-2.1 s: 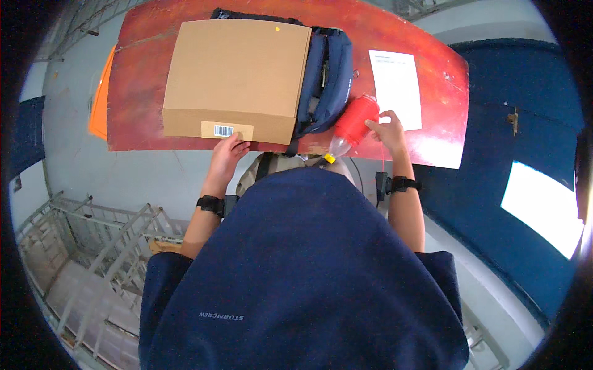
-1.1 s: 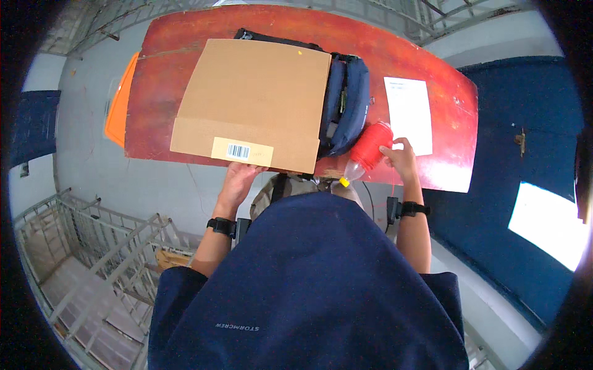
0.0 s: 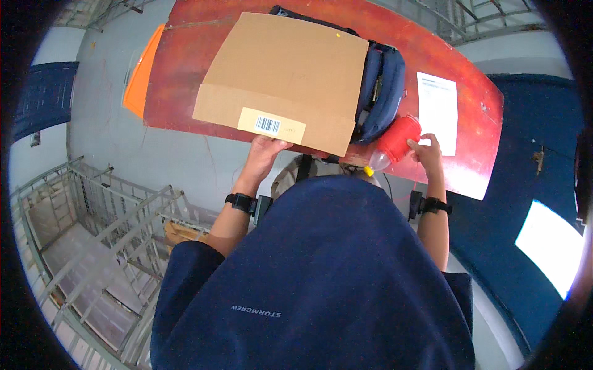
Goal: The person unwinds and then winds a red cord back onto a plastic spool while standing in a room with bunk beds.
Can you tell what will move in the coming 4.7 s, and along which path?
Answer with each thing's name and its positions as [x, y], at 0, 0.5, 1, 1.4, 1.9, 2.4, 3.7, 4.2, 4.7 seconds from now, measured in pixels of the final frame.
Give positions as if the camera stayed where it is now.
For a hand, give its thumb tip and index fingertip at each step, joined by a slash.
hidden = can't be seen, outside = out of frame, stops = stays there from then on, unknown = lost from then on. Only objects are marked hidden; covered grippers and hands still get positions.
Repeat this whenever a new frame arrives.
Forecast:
brown cardboard box with barcode label: [283, 80] [283, 83] [284, 83] [284, 83] [284, 83] [287, 76] [286, 77] [285, 78] [294, 73]
left hand: [284, 142]/[286, 126] [283, 142]/[285, 128] [272, 142]/[256, 141] [271, 142]/[259, 117] [268, 140]/[263, 120] [268, 129]/[267, 115] [270, 131]/[266, 114] [263, 136]/[262, 117] [377, 147]/[375, 122]

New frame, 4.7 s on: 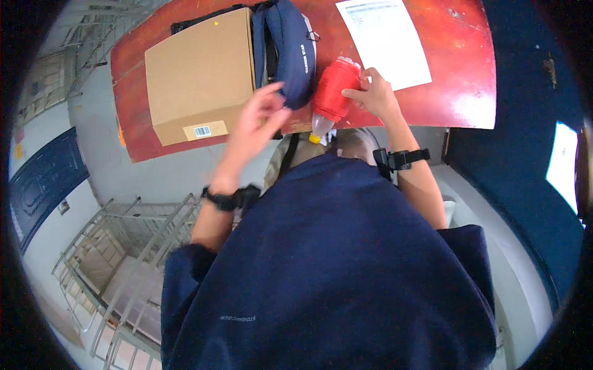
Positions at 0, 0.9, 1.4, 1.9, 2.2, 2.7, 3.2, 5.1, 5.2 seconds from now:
left hand: [287, 114]/[280, 87] [347, 105]/[311, 66] [345, 104]/[312, 65] [323, 82]/[309, 67] [348, 101]/[315, 65] [348, 102]/[314, 65] [355, 105]/[331, 75] [353, 96]/[329, 75] [347, 96]/[319, 76]

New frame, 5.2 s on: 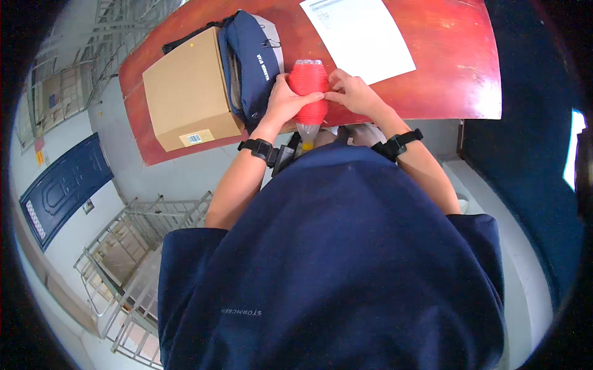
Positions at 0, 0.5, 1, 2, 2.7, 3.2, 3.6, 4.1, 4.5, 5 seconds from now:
left hand: [321, 94]/[295, 77] [326, 100]/[307, 76] [323, 104]/[298, 81] [314, 96]/[297, 73] [313, 97]/[294, 74] [313, 96]/[295, 74] [318, 94]/[298, 76] [310, 96]/[288, 77] [317, 96]/[302, 78] [327, 97]/[307, 74]
right hand: [326, 94]/[334, 82] [328, 96]/[336, 84] [332, 94]/[337, 96] [324, 96]/[334, 99] [324, 97]/[333, 97] [323, 97]/[332, 100] [323, 99]/[331, 100] [321, 98]/[326, 99] [319, 98]/[328, 99] [331, 99]/[344, 103]

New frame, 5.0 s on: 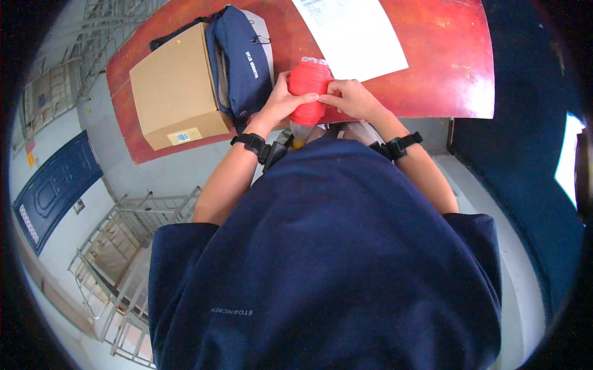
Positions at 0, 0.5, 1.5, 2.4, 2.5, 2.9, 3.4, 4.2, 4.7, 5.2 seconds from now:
plastic bottle spool of red cord: [308, 94] [300, 94] [297, 90] [294, 94] [296, 95] [299, 98] stops
left hand: [316, 95]/[297, 71] [303, 92]/[276, 72] [308, 96]/[292, 73] [307, 96]/[287, 73] [308, 97]/[287, 74] [307, 100]/[293, 75] [351, 229]/[369, 219] [389, 323]/[396, 317] [397, 312]/[404, 314] [373, 349]/[400, 349]
right hand: [320, 97]/[334, 101] [316, 96]/[325, 98] [314, 94]/[317, 97] [311, 96]/[318, 100] [313, 98]/[319, 101] stops

